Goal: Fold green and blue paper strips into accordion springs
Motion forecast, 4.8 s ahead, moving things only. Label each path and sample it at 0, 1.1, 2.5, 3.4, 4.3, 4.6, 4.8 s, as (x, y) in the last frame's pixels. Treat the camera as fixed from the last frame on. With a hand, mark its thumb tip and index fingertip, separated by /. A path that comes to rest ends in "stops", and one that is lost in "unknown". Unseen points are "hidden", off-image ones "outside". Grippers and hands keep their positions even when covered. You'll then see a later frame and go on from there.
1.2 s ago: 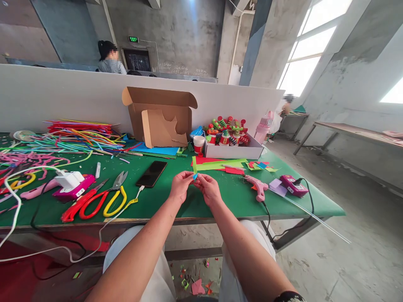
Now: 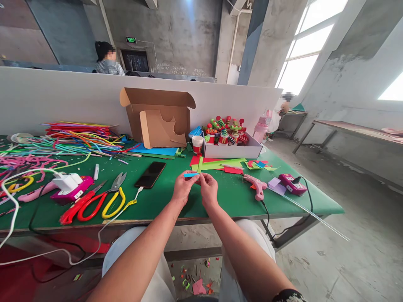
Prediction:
left hand: (200, 174)/(196, 173) (197, 173)/(193, 175) (160, 171)/(151, 167) (153, 170)/(150, 168) (147, 155)/(149, 158) (135, 161)/(135, 166) (144, 172)/(141, 177)

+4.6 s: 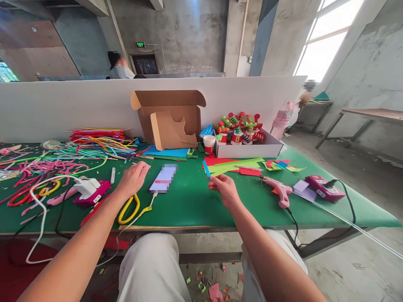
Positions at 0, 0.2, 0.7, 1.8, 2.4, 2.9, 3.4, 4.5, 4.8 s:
green and blue folded paper strips: (210, 175) (209, 175) (220, 171) (210, 174) (208, 174) (209, 175) stops
left hand: (146, 166)/(147, 171) (156, 177)/(154, 183) (220, 176)/(218, 175) (214, 175)/(209, 179) (211, 175)/(208, 178) (212, 177)/(208, 178) stops
right hand: (207, 175)/(211, 179) (207, 175)/(211, 179) (216, 170)/(222, 176) (208, 177)/(212, 181) stops

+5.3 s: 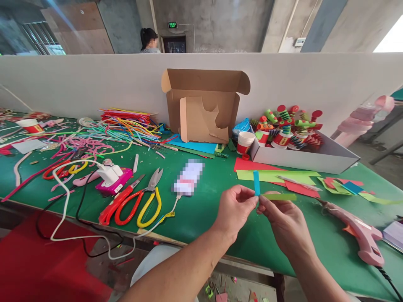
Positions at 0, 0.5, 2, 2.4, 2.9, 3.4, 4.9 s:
left hand: (259, 198)/(256, 196) (256, 197)/(255, 196) (263, 202)/(251, 196) (266, 203)/(253, 197) (266, 205)/(255, 195) (268, 205)/(258, 192) (263, 199)/(253, 196)
right hand: (259, 196)/(260, 204) (258, 196)/(257, 200) (256, 196)/(258, 199) (258, 197)/(252, 197) (259, 198)/(254, 198) (265, 195)/(260, 197) (258, 197)/(259, 202)

